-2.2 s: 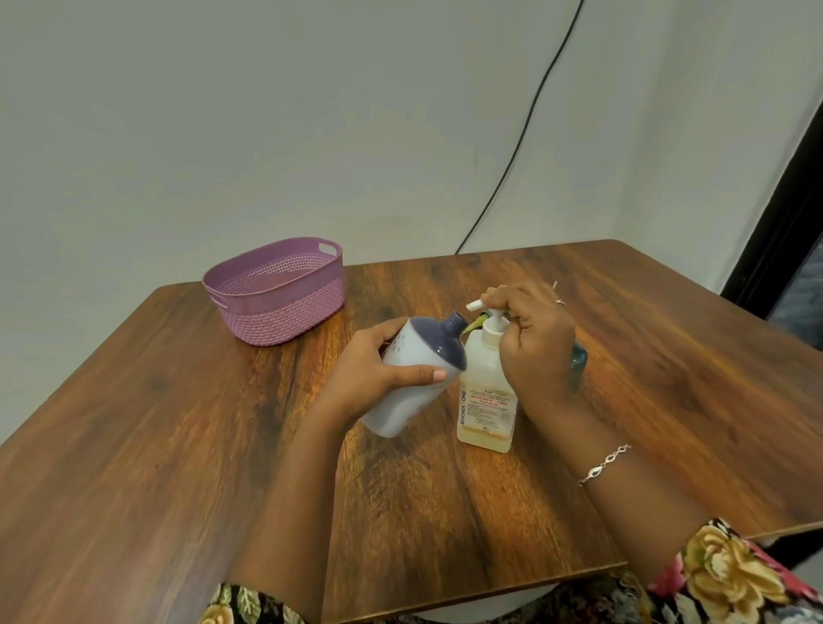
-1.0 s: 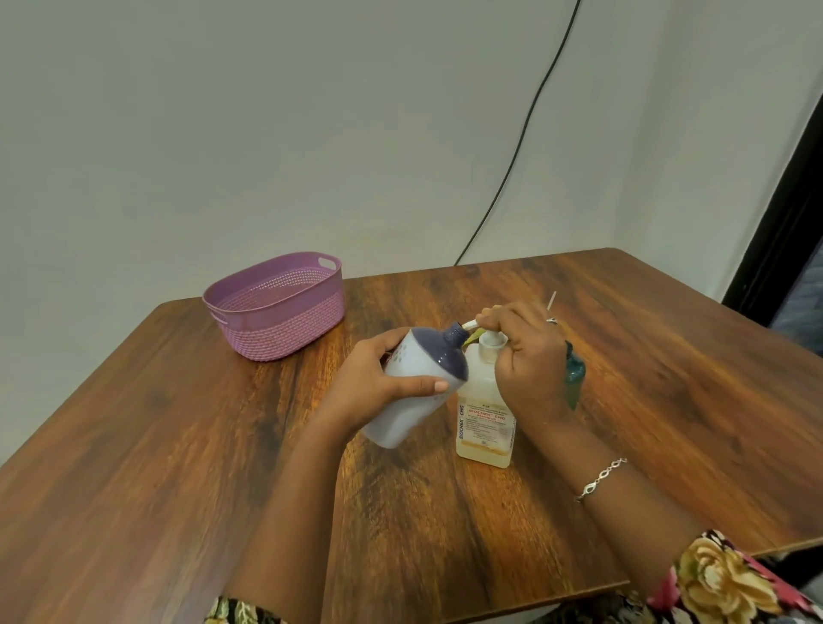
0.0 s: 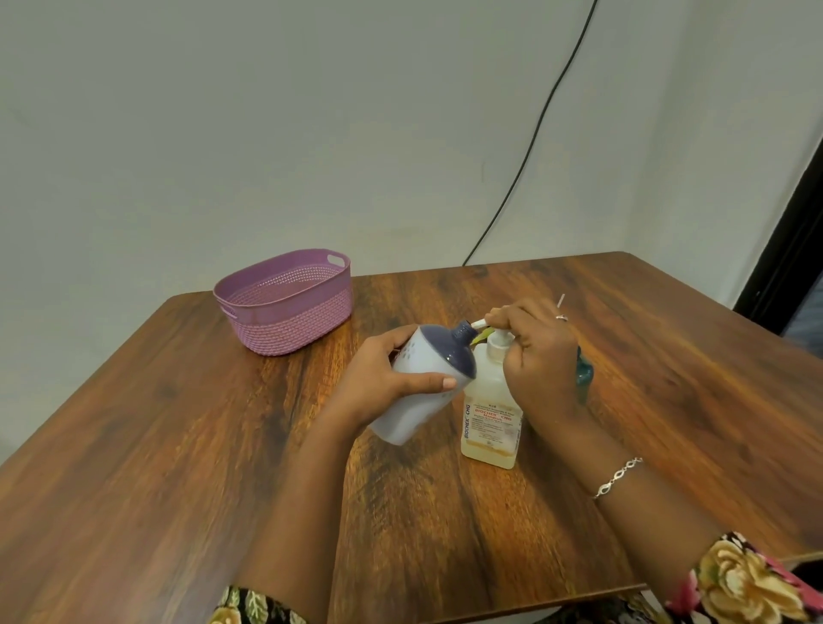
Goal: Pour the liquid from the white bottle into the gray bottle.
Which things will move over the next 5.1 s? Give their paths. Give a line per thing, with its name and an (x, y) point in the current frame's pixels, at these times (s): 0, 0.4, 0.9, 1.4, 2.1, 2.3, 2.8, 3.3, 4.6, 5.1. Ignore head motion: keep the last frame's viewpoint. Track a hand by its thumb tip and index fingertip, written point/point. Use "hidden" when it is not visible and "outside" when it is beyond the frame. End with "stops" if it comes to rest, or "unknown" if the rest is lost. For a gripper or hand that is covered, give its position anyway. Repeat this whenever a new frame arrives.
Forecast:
right hand: (519, 322)/(491, 320) (522, 301)/(507, 296) (517, 313)/(492, 309) (519, 316)/(492, 318) (515, 311)/(491, 313) (516, 316)/(491, 321) (516, 319)/(492, 322) (517, 323)/(490, 325) (517, 307)/(491, 312) (517, 310)/(490, 313)

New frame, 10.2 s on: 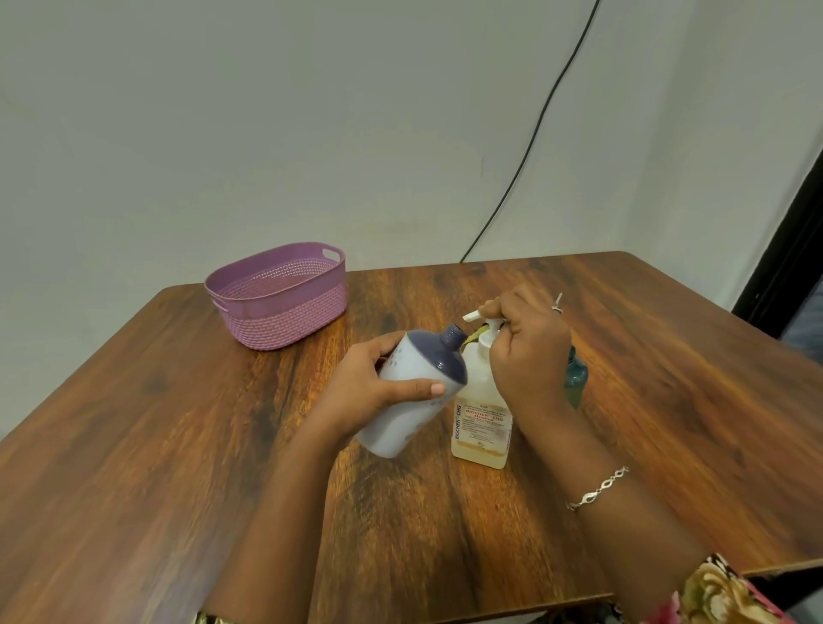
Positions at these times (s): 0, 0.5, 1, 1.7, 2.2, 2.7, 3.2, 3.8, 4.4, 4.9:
right hand: (506, 309)/(482, 315) (505, 303)/(484, 311) (508, 313)/(488, 316) (507, 322)/(486, 323) (510, 317)/(485, 318) (509, 309)/(485, 313) (510, 308)/(483, 309) (512, 317)/(484, 315) stops

